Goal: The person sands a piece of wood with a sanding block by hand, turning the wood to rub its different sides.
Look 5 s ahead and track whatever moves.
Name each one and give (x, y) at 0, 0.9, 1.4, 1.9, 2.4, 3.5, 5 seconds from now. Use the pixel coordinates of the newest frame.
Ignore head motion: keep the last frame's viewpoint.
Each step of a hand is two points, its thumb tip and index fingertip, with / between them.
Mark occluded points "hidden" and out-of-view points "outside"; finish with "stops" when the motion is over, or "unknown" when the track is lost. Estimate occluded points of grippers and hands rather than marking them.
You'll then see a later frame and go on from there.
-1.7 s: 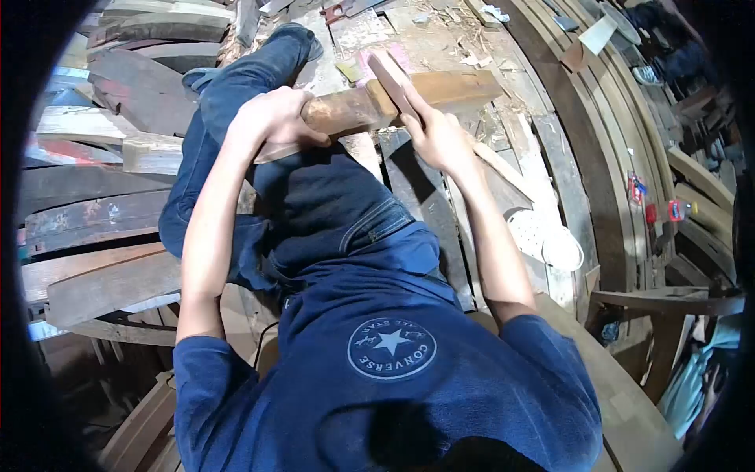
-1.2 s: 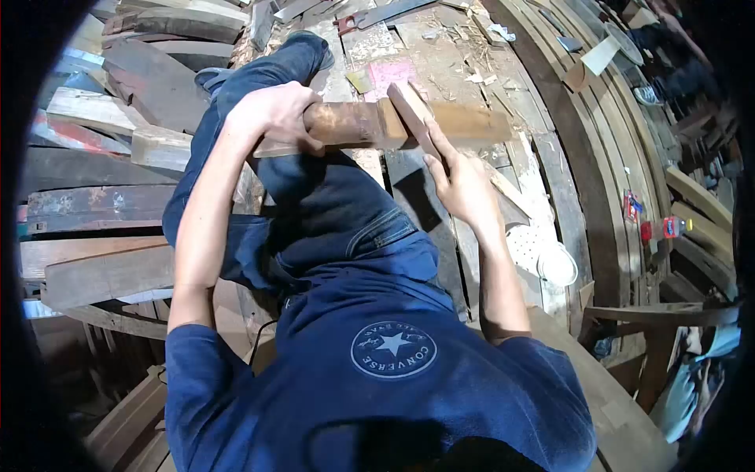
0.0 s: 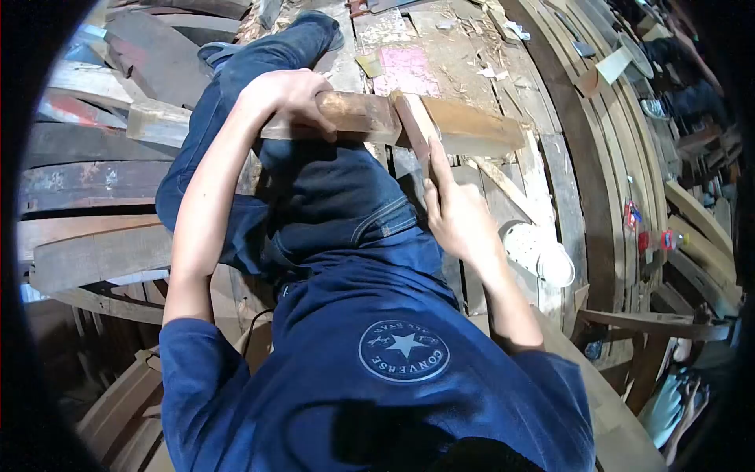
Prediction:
notched wooden beam: (387, 120) (388, 118) (387, 117) (385, 117) (388, 119) (369, 118) (381, 116)
long sanding block: (419, 130) (423, 109) (417, 118) (413, 106) (407, 106) (399, 132) (416, 94)
right hand: (428, 186)/(442, 138) (432, 159)/(442, 119) (433, 165)/(439, 119) (420, 149)/(429, 109) (418, 147)/(424, 107) (430, 193)/(415, 139) (424, 130)/(432, 93)

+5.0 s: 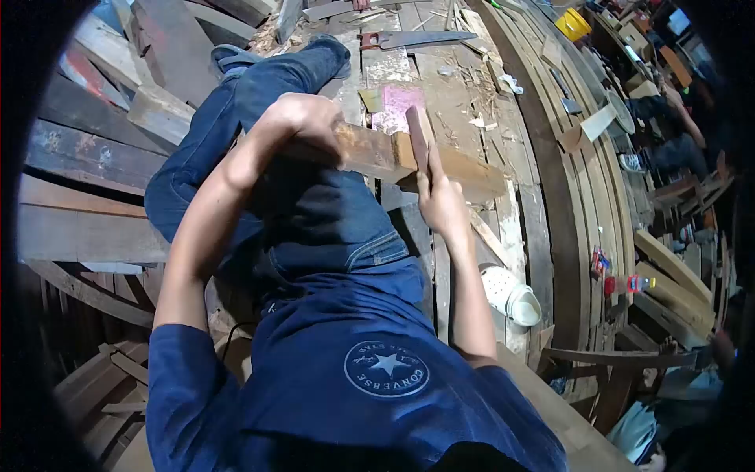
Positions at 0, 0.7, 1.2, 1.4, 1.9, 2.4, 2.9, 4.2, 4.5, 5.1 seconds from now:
long sanding block: (421, 140) (419, 158) (434, 162) (493, 190) (484, 179) (463, 170) (474, 175) (459, 167) (502, 191) (501, 195)
left hand: (334, 163)/(324, 137) (337, 164)/(328, 139) (338, 170)/(329, 141) (338, 169)/(326, 137) (338, 167)/(329, 133) (340, 166)/(328, 134) (341, 168)/(326, 132) (339, 168)/(329, 132) (336, 168)/(326, 132) (309, 163)/(324, 101)
right hand: (423, 174)/(436, 141) (421, 198)/(434, 167) (432, 204)/(445, 170) (484, 215)/(496, 195) (480, 205)/(491, 183) (464, 195)/(474, 175) (474, 199)/(484, 178) (464, 202)/(479, 171) (496, 204)/(512, 184) (492, 210)/(507, 197)

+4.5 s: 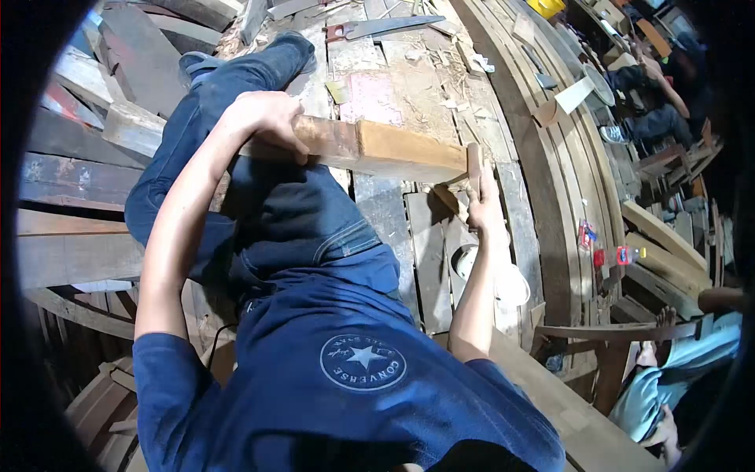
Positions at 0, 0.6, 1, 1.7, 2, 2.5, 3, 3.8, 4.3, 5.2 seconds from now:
notched wooden beam: (356, 145) (353, 143) (352, 141) (345, 133) (346, 133) (350, 134) (353, 133) (355, 135) stops
long sanding block: (474, 170) (474, 174) (465, 168) (404, 138) (384, 129) (381, 124) (394, 124) (445, 141) (465, 150) (473, 152)
left hand: (296, 162)/(285, 127) (269, 160)/(278, 97) (275, 152)/(277, 100) (289, 129)/(256, 112) (290, 128)/(258, 107) (288, 129)/(261, 109) (292, 130)/(259, 111) (286, 133)/(267, 103) stops
right hand: (470, 183)/(484, 161) (466, 189)/(481, 175) (456, 188)/(481, 172) (411, 175)/(424, 136) (394, 174)/(402, 139) (382, 166)/(387, 149) (391, 162)/(405, 129) (435, 161)/(443, 175) (452, 163)/(456, 171) (464, 165)/(471, 174)

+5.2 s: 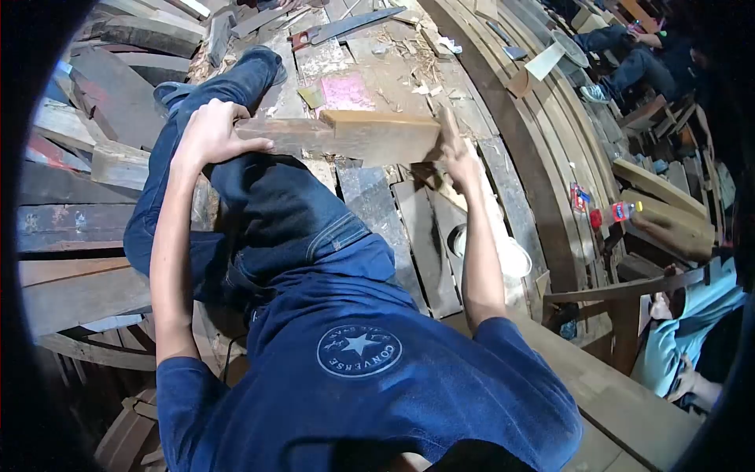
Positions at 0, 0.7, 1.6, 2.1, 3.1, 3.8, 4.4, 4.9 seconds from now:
long sanding block: (449, 132) (444, 129) (460, 138) (420, 125) (421, 135) (368, 133) (375, 135) (362, 136)
left hand: (265, 145)/(244, 120) (262, 154)/(246, 116) (256, 159)/(245, 114) (260, 156)/(245, 112) (255, 162)/(245, 116) (262, 157)/(251, 113) stops
right hand: (443, 145)/(452, 154) (442, 143)/(450, 148) (453, 145)/(463, 160) (418, 145)/(432, 153) (419, 156)/(428, 162) (374, 164)/(388, 163) (385, 163)/(388, 162) (371, 167)/(392, 166)

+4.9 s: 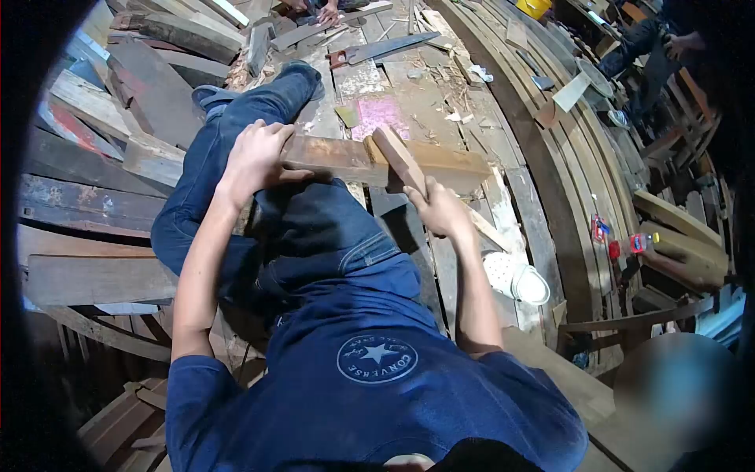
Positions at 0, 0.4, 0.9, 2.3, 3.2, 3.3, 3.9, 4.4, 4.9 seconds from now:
long sanding block: (400, 159) (388, 158) (385, 153) (432, 150) (469, 165) (475, 164) (476, 163) (480, 169) (465, 161)
right hand: (407, 190)/(426, 190) (396, 191)/(413, 194) (395, 184)/(414, 187) (429, 168)/(446, 181) (467, 177)/(474, 189) (467, 177)/(476, 190) (472, 177)/(479, 184) (478, 182)/(485, 194) (466, 175)/(477, 186)

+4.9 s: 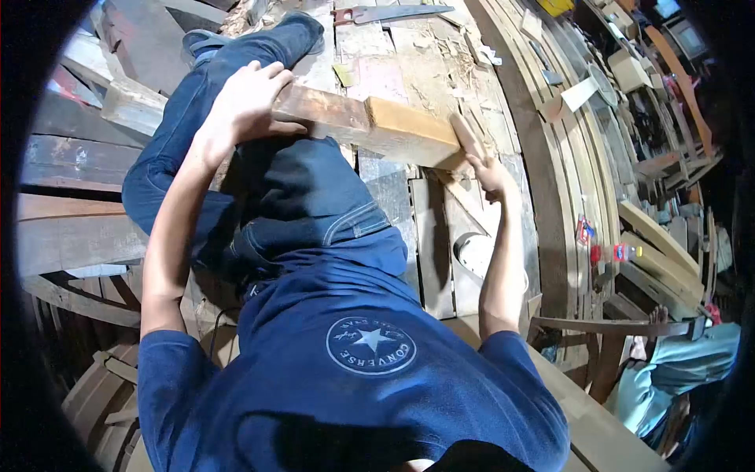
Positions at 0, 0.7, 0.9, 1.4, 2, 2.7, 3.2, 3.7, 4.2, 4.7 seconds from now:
notched wooden beam: (363, 122) (370, 123) (369, 124) (370, 124) (372, 123) (371, 123) (352, 97) (350, 94) (354, 100) (354, 100)
long sanding block: (468, 139) (478, 136) (411, 111) (460, 132) (467, 152) (485, 154) (454, 149) (427, 130) (440, 134) (449, 137)
left hand: (291, 125)/(288, 77) (291, 124)/(294, 73) (290, 126)/(299, 75) (289, 126)/(297, 75) (293, 124)/(297, 74) (297, 121)/(294, 76) (317, 77)/(274, 64) stops
right hand: (467, 154)/(475, 166) (478, 148)/(487, 156) (421, 135)/(429, 132) (461, 154)/(469, 166) (470, 175)/(481, 169) (477, 166)/(483, 174) (449, 169)/(459, 180) (433, 157)/(445, 153) (437, 159)/(447, 162) (443, 160)/(454, 157)

